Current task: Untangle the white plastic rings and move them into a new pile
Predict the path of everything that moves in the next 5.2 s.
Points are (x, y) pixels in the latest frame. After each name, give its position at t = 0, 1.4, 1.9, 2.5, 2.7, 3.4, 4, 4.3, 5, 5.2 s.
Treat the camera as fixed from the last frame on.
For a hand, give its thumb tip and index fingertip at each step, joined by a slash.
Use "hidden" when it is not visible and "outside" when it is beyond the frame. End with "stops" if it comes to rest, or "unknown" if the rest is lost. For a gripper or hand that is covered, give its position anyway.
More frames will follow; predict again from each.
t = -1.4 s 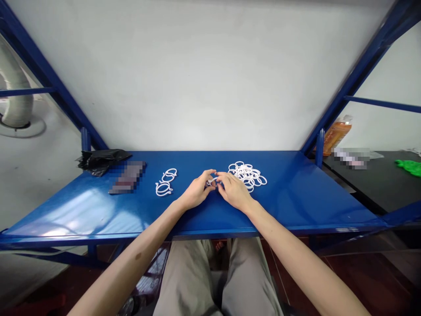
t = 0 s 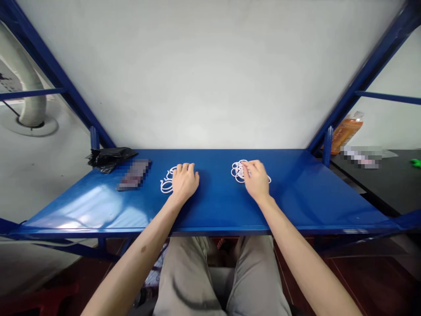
white plastic ring: (175, 170) (208, 180) (220, 180) (220, 186) (220, 186) (221, 185) (261, 169) (261, 169) hidden hidden
white plastic ring: (170, 176) (170, 176) (170, 176) (170, 176) (170, 176) (170, 176) (182, 173) (186, 172) (215, 178) (215, 178)
left hand: (197, 172)/(195, 166) (203, 184)/(211, 180) (219, 180)/(218, 182) (217, 182)/(221, 186) (216, 183)/(220, 186) (218, 182)/(222, 184) (193, 175)/(192, 174) (192, 175)/(187, 174) (222, 185)/(222, 186) (223, 185)/(221, 187)
right hand: (245, 166)/(241, 163) (260, 165)/(258, 165) (226, 182)/(221, 178) (224, 185)/(221, 189) (223, 186)/(222, 190) (224, 185)/(221, 187) (264, 165)/(262, 165) (266, 164)/(264, 165) (228, 180)/(225, 178) (228, 181)/(227, 174)

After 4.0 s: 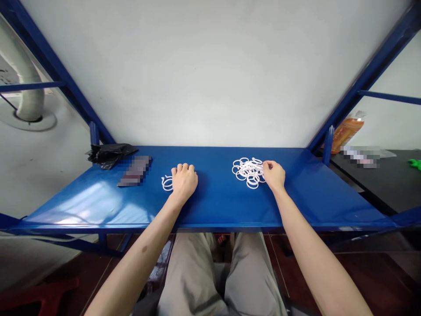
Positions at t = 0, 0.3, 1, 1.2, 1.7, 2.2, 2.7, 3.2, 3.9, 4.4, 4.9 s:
white plastic ring: (186, 170) (188, 169) (221, 175) (221, 176) (220, 179) (220, 179) (221, 181) (224, 176) (276, 164) (269, 167) (270, 165)
white plastic ring: (168, 183) (168, 183) (168, 183) (168, 183) (168, 183) (168, 183) (168, 183) (168, 183) (202, 174) (210, 180) (211, 180)
left hand: (195, 172)/(193, 171) (194, 172)/(189, 171) (223, 182)/(223, 184) (224, 183)/(222, 185) (223, 184)/(226, 171) (222, 185)/(224, 174) (223, 186)/(224, 176) (193, 178)/(201, 169) (206, 174)/(207, 173) (215, 181)/(215, 174) (214, 180)/(216, 178)
right hand: (265, 163)/(263, 163) (267, 163)/(265, 164) (229, 178)/(227, 176) (229, 178)/(228, 172) (229, 177)/(226, 177) (229, 179)/(225, 178) (230, 180)/(225, 181) (230, 178)/(228, 176) (276, 166)/(277, 166) (269, 169)/(268, 170) (275, 167)/(272, 167)

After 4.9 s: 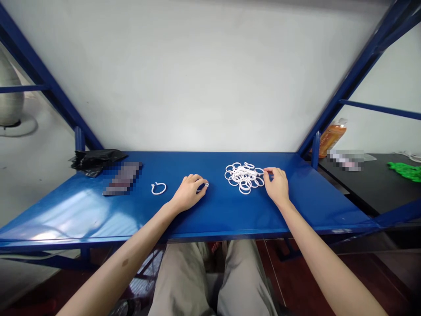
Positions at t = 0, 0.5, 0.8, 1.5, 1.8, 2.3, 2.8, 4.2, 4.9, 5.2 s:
left hand: (206, 186)/(208, 184) (208, 187)/(210, 188) (209, 189)/(211, 191) (206, 189)/(208, 191) (206, 189)/(208, 192) (207, 189)/(209, 192) (206, 188)/(209, 190) (209, 187)/(211, 184) (213, 196)/(209, 185) (212, 193)/(209, 186)
right hand: (265, 172)/(263, 172) (211, 186)/(206, 184) (214, 187)/(211, 187) stops

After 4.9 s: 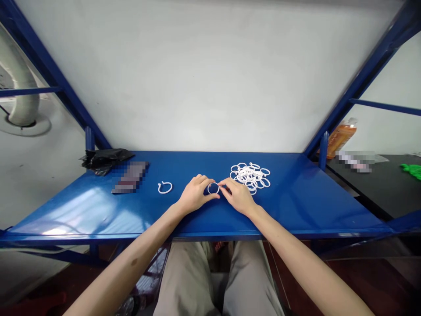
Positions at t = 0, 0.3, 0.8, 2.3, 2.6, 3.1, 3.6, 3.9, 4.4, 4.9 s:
white plastic ring: (213, 188) (212, 188) (214, 186) (268, 176) (269, 177) hidden hidden hidden hidden hidden
white plastic ring: (165, 188) (165, 188) (165, 188) (209, 182) (209, 182) (210, 182) (213, 186) (214, 184) (213, 191) (242, 172)
left hand: (219, 196)/(215, 185) (218, 193)/(215, 186) (218, 193)/(216, 180) (200, 184)/(201, 177) (200, 185)/(203, 176) (204, 184)/(204, 185) (210, 182)/(212, 180) (211, 182)/(212, 183) (210, 187)/(210, 191) (212, 187)/(213, 182)
right hand: (222, 187)/(218, 186) (221, 188)/(217, 186) (223, 186)/(218, 185) (272, 177)/(271, 179) (273, 176)/(274, 177) (214, 189)/(211, 185) (217, 184)/(216, 184) (219, 182)/(218, 180) (215, 190)/(213, 194) (240, 170)/(236, 168)

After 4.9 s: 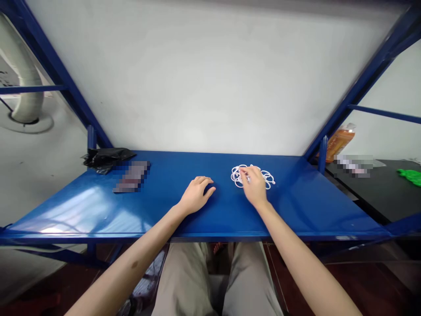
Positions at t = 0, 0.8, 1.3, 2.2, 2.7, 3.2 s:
white plastic ring: (244, 173) (264, 171) hidden hidden hidden hidden
right hand: (242, 171)/(238, 170) (267, 168)/(264, 169) (244, 178)/(245, 165) (233, 191)/(234, 172) (243, 179)/(245, 160) (261, 172)/(270, 153)

